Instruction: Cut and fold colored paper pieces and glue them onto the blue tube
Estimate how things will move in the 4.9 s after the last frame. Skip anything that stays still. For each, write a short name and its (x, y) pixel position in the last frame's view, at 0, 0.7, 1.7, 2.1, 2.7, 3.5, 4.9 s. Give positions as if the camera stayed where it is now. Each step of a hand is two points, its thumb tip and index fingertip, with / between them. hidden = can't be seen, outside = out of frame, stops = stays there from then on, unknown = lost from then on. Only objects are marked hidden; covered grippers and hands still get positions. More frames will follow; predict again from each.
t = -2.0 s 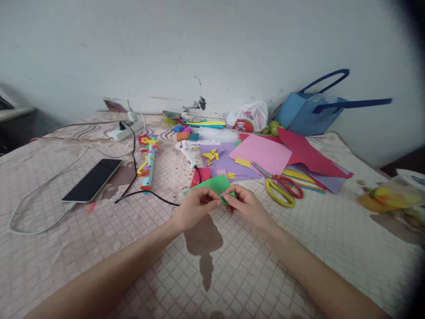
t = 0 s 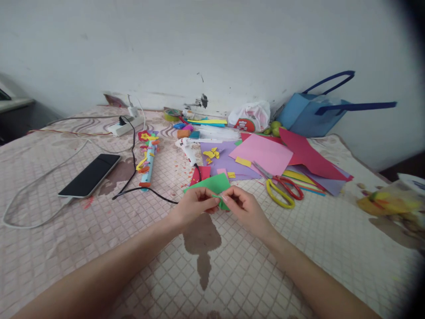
small green paper piece: (221, 202) (225, 205) (225, 207) (224, 209) stops
left hand: (223, 200)/(218, 202) (223, 201)/(217, 203) (225, 202)/(221, 205) (223, 201)/(219, 205) (224, 203)/(217, 208) (223, 207)/(216, 211) (224, 208)/(216, 214)

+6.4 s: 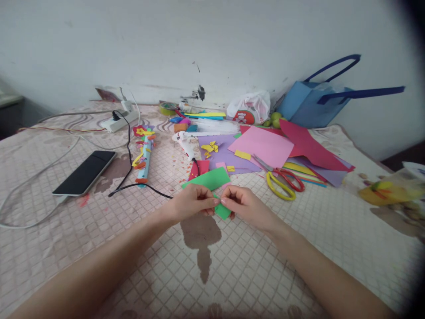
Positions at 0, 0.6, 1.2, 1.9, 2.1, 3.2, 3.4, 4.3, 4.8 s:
small green paper piece: (222, 209) (223, 206) (219, 207) (221, 205) (221, 206) (222, 192) stops
left hand: (223, 203)/(214, 208) (221, 212)/(215, 213) (221, 197)/(211, 202) (221, 203)/(212, 207) (222, 202)/(213, 206) (218, 192)/(212, 197) (220, 196)/(213, 199) (220, 196)/(213, 203) (221, 193)/(214, 201)

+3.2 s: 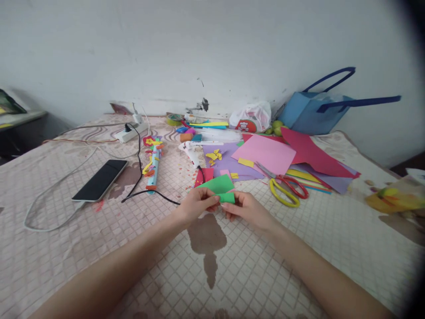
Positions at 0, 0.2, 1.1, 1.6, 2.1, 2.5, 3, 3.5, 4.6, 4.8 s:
right hand: (222, 207)/(224, 206) (223, 208)/(225, 209) (223, 206)/(226, 211) (225, 201)/(227, 206) (225, 203)/(226, 206) (236, 193)/(237, 197) (240, 184)/(238, 191) (223, 201)/(226, 204) (222, 206)/(224, 208) (223, 206)/(224, 207)

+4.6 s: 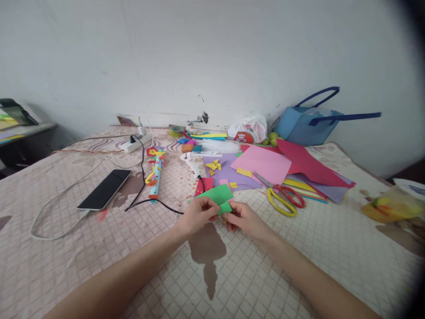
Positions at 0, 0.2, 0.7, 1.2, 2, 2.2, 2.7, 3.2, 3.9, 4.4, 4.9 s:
small green paper piece: (225, 207) (224, 207) (224, 204) (221, 201) (222, 201) (223, 201) (226, 209) (226, 209) (227, 210) (226, 214) (226, 218)
yellow and red scissors: (279, 194) (279, 194) (279, 194) (277, 193) (285, 183) (263, 184) (243, 199) (244, 199) (245, 199) (241, 203) (239, 205)
left hand: (222, 208)/(218, 212) (221, 207)/(217, 211) (222, 205)/(216, 210) (220, 203)/(214, 206) (220, 203)/(214, 207) (221, 204)/(215, 208) (225, 211)/(219, 214) (224, 209)/(219, 213) (224, 209)/(219, 214) (228, 217)/(226, 211) (225, 213)/(226, 214)
right hand: (221, 215)/(223, 217) (223, 214)/(223, 215) (237, 201)/(238, 204) (273, 194)/(283, 192) (281, 185)/(284, 187) (264, 190)/(261, 185) (232, 207)/(238, 200) (231, 206)/(238, 202) (232, 205)/(237, 202) (229, 209)/(233, 205) (228, 212)/(232, 206)

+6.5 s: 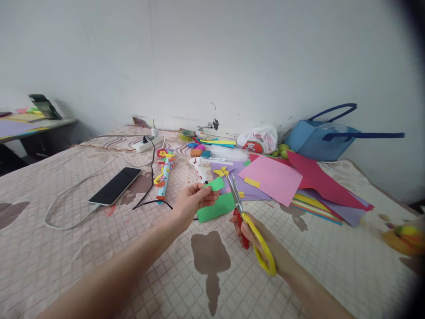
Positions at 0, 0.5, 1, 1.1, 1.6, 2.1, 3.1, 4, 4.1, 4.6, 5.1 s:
yellow and red scissors: (247, 224) (243, 227) (240, 229) (240, 229) (238, 228) (238, 228) (237, 228) (237, 228) (237, 229) (238, 228) (266, 206)
left hand: (213, 187)/(209, 191) (211, 184)/(207, 189) (211, 184)/(209, 189) (213, 186)/(210, 191) (216, 189)/(213, 192) (216, 190)/(213, 194) (217, 190)/(213, 193) (216, 190)/(213, 193) (216, 190)/(213, 193) (215, 190)/(213, 192) (220, 201)/(216, 206)

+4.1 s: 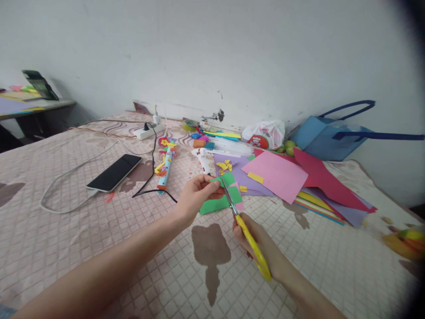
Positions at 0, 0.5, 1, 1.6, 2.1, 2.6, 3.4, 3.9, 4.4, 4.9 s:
small green paper piece: (224, 180) (222, 182) hidden hidden (219, 228) (224, 223) (232, 216) (232, 215) (234, 215) (232, 211)
larger green paper sheet: (218, 203) (218, 203) (218, 203) (218, 203) (222, 198) (226, 198) (239, 196) stops
yellow and red scissors: (242, 223) (241, 222) (269, 202) (277, 205) stops
left hand: (222, 183)/(218, 186) (220, 182)/(217, 185) (224, 194)/(219, 199) (232, 215)/(226, 216) (206, 200)/(205, 197) (220, 202)/(217, 193) (234, 209)/(231, 211) (235, 206)/(231, 211) (234, 213)/(232, 209) (226, 216)/(231, 209)
right hand: (229, 226)/(237, 233) (229, 226)/(234, 232) (266, 200)/(274, 197) (232, 209)/(230, 215) (224, 225)/(218, 229) (247, 203)/(243, 205) (236, 210)/(236, 215) (235, 214)/(237, 219) (238, 210)/(238, 215) (242, 213)/(236, 209)

